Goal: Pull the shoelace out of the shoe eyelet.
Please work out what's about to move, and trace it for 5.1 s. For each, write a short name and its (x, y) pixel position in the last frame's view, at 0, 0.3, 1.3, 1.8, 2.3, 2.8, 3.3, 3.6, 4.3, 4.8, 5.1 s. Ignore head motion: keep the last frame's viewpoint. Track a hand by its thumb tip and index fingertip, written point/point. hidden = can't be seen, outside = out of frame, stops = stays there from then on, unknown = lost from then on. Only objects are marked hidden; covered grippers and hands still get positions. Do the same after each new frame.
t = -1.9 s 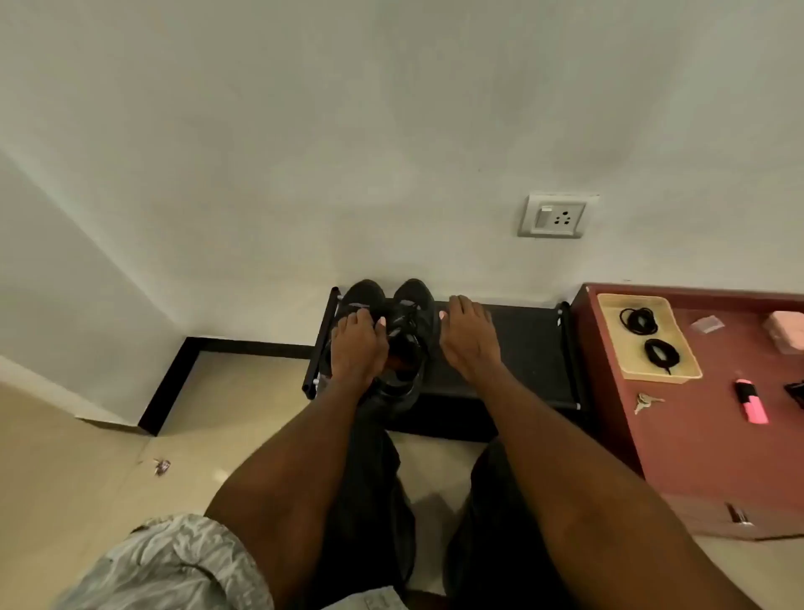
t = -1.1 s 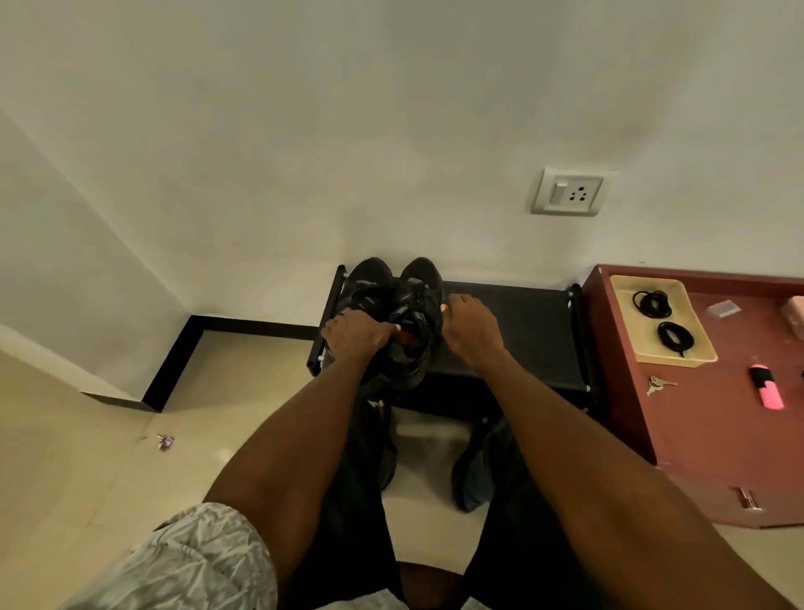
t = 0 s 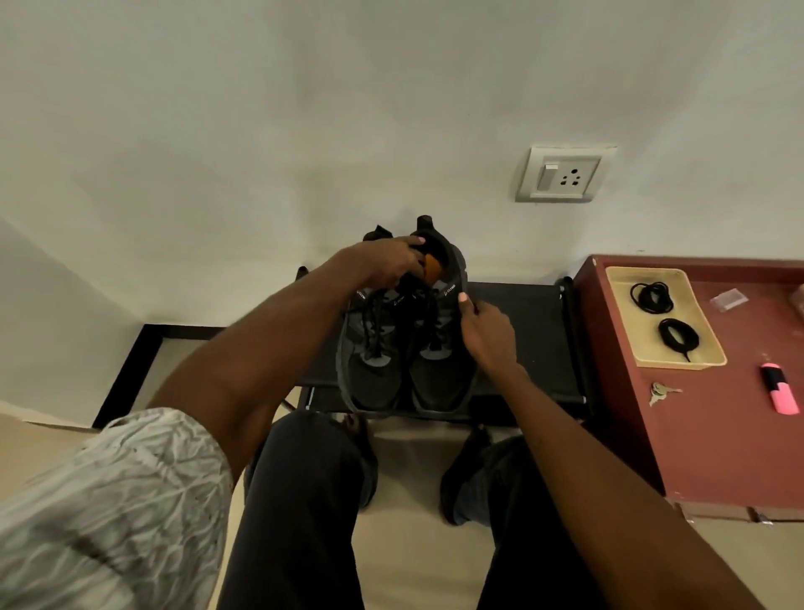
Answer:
black sneaker with orange insole: (374, 330) (390, 333) (381, 322) stops
black shoelace: (437, 321) (437, 321) (437, 321) (444, 290) (434, 274) (422, 262) (419, 265) (441, 290) (420, 256) (429, 366) (446, 317)
left hand: (395, 272)/(419, 274) (407, 277)/(435, 278) (408, 325)/(358, 277) (428, 286)/(428, 284) (414, 267)/(415, 271) (392, 258)/(411, 262) (383, 270)/(368, 251) (440, 298)/(437, 289) (397, 258)/(396, 259) (432, 430)/(448, 429) (429, 300)/(426, 320)
right hand: (463, 295)/(466, 323) (476, 304)/(477, 327) (462, 319)/(471, 336) (462, 294)/(453, 285) (467, 282)/(463, 286) (455, 297)/(451, 276) (466, 290)/(453, 286) (465, 293)/(454, 283) (460, 292)/(455, 287) (463, 298)/(459, 295) (460, 295)/(457, 303)

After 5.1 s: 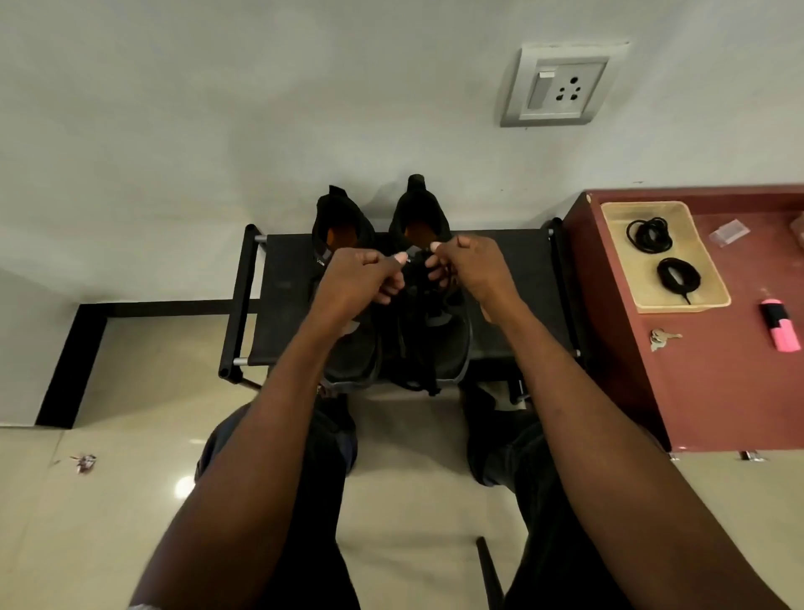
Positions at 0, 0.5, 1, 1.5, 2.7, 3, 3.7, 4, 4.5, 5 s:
black shoelace: (425, 283) (453, 259) (443, 288) (451, 280) (437, 276) (439, 274) (437, 264) (439, 262) (441, 258) (440, 233)
left hand: (402, 259)/(401, 284) (401, 244)/(404, 244) (396, 359)/(393, 362) (427, 237)/(405, 257) (409, 244)/(401, 258) (416, 233)/(413, 246) (431, 259)/(425, 250) (432, 257)/(433, 251) (425, 253)/(430, 239) (405, 233)/(405, 223)
right hand: (440, 250)/(437, 260) (494, 240)/(497, 242) (506, 299)/(513, 299) (451, 302)/(461, 314) (461, 246)/(462, 256) (468, 242)/(473, 258) (457, 257)/(451, 251) (456, 254)/(451, 247) (452, 257)/(453, 243) (473, 239)/(472, 234)

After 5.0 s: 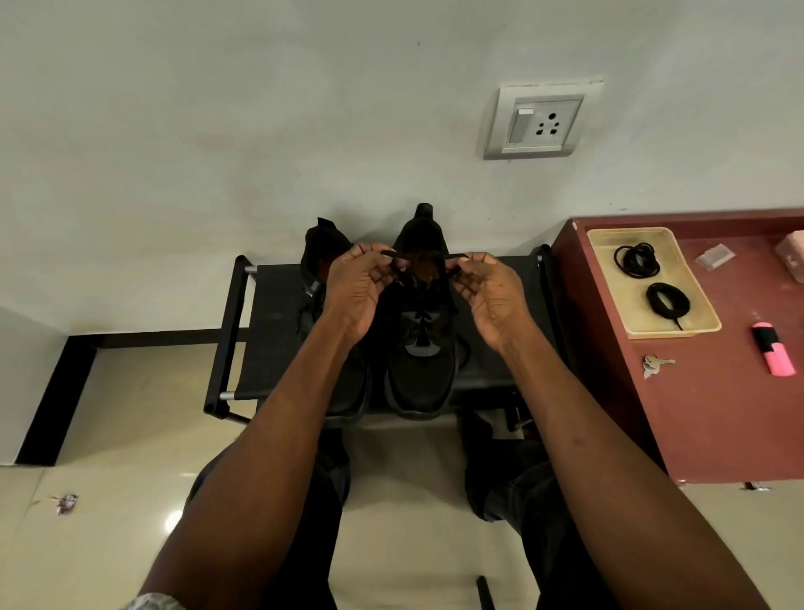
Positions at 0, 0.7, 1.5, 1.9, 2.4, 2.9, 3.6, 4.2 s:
black shoelace: (425, 262) (424, 303) (428, 327) (428, 319) (426, 319) (426, 319) (426, 297) (400, 276)
left hand: (389, 263)/(388, 254) (374, 255)/(360, 298) (323, 463)/(353, 438) (390, 292)/(376, 305) (420, 274)/(399, 284) (423, 279)/(421, 281) (413, 266)/(409, 276) (369, 263)/(373, 260)
right hand: (457, 267)/(456, 262) (461, 281)/(491, 330) (515, 427)/(489, 405) (456, 293)/(474, 311) (436, 273)/(452, 290) (451, 284)/(457, 293) stops

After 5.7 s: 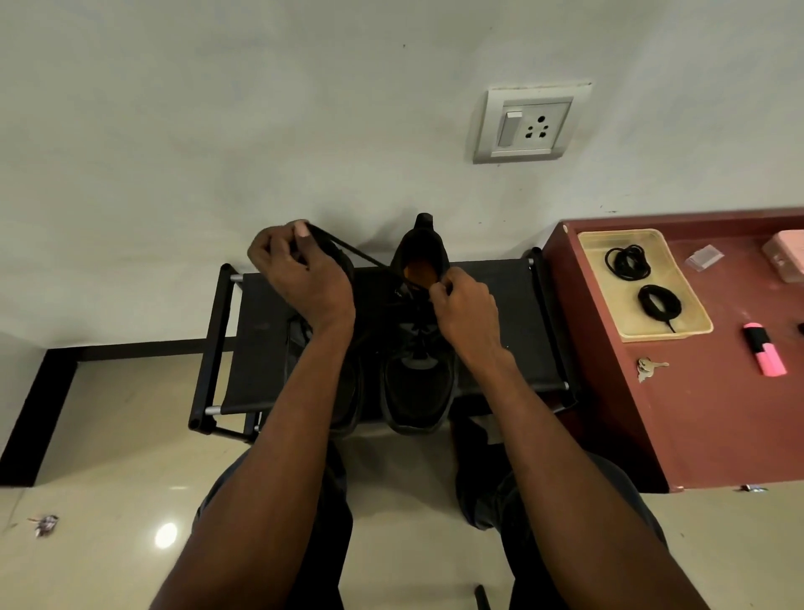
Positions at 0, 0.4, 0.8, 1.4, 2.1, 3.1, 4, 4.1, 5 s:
black shoelace: (371, 260) (416, 295) (339, 251) (430, 325) (417, 310) (449, 271) (429, 290) (417, 303) (424, 323)
left hand: (297, 229)/(308, 233) (412, 283)/(415, 276) (323, 242)/(291, 214) (395, 287)/(394, 301) (397, 275)/(386, 295) (393, 278)/(387, 298) (396, 275)/(389, 294) (395, 274)/(388, 292) (416, 271)/(393, 298)
right hand: (439, 284)/(446, 298) (435, 281)/(441, 292) (433, 280)/(439, 290) (454, 281)/(459, 293) (426, 293)/(416, 290) (493, 266)/(487, 257) (448, 270)/(432, 248) (423, 297)/(405, 282) (427, 278)/(442, 273)

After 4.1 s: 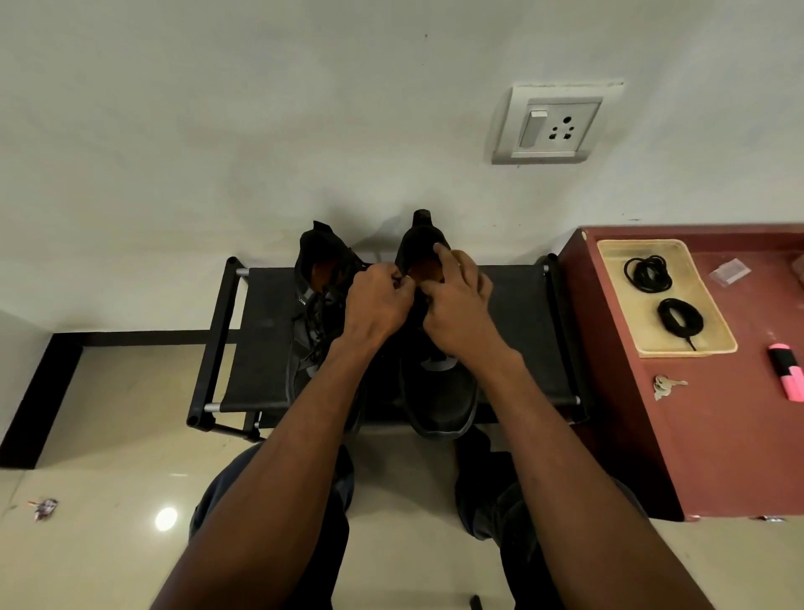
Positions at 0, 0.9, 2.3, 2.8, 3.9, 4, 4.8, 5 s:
black sneaker with orange insole: (432, 332) (434, 332) (421, 331) (428, 329) (419, 333) stops
black shoelace: (426, 308) (433, 330) (437, 298) (450, 287) (422, 318) (425, 312) (439, 287) (478, 273)
left hand: (405, 277)/(396, 296) (427, 276)/(401, 302) (404, 275)/(398, 293) stops
right hand: (432, 302)/(415, 286) (438, 283)/(454, 278) (450, 278)/(444, 273) (475, 282)/(467, 273) (427, 312)/(413, 297) (438, 290)/(424, 290) (459, 268)/(443, 269) (529, 259)/(524, 247)

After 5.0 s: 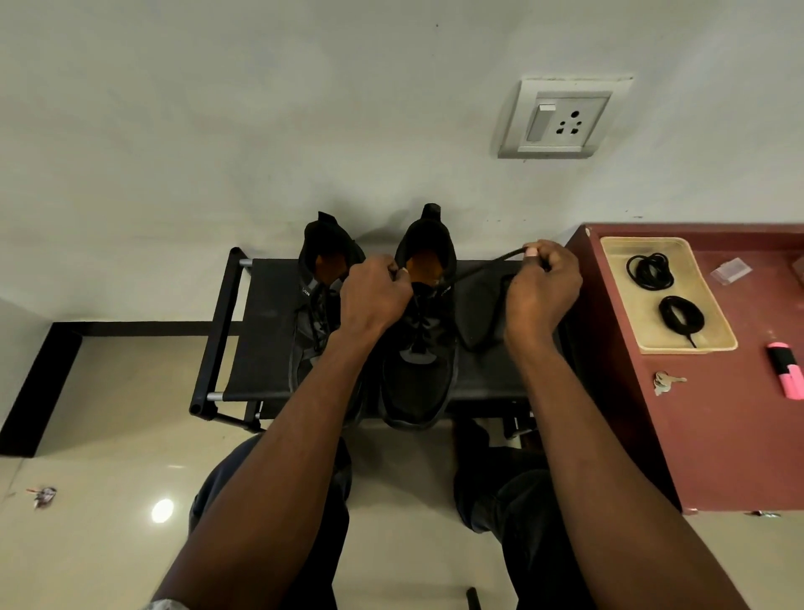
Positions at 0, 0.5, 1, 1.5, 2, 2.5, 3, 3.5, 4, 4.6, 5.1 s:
black shoelace: (484, 267) (430, 300) (422, 325) (422, 325) (427, 306) (405, 295) (413, 296) (428, 305) (382, 272) (407, 287) (427, 306)
left hand: (403, 269)/(397, 285) (416, 266)/(403, 284) (422, 273)/(399, 283) (397, 286)/(392, 295) (434, 302)/(432, 304) (382, 256)/(382, 252) (397, 268)/(406, 267) (426, 298)/(433, 292) (319, 233)/(319, 219) (388, 241)/(400, 247) (425, 299)/(434, 290)
right hand: (535, 253)/(530, 241) (433, 296)/(419, 286) (440, 276)/(459, 278) (458, 289)/(444, 295) (444, 282)/(440, 282) (450, 284)/(442, 282) (451, 284)/(443, 277) (450, 283)/(441, 274) (451, 284)/(442, 276) stops

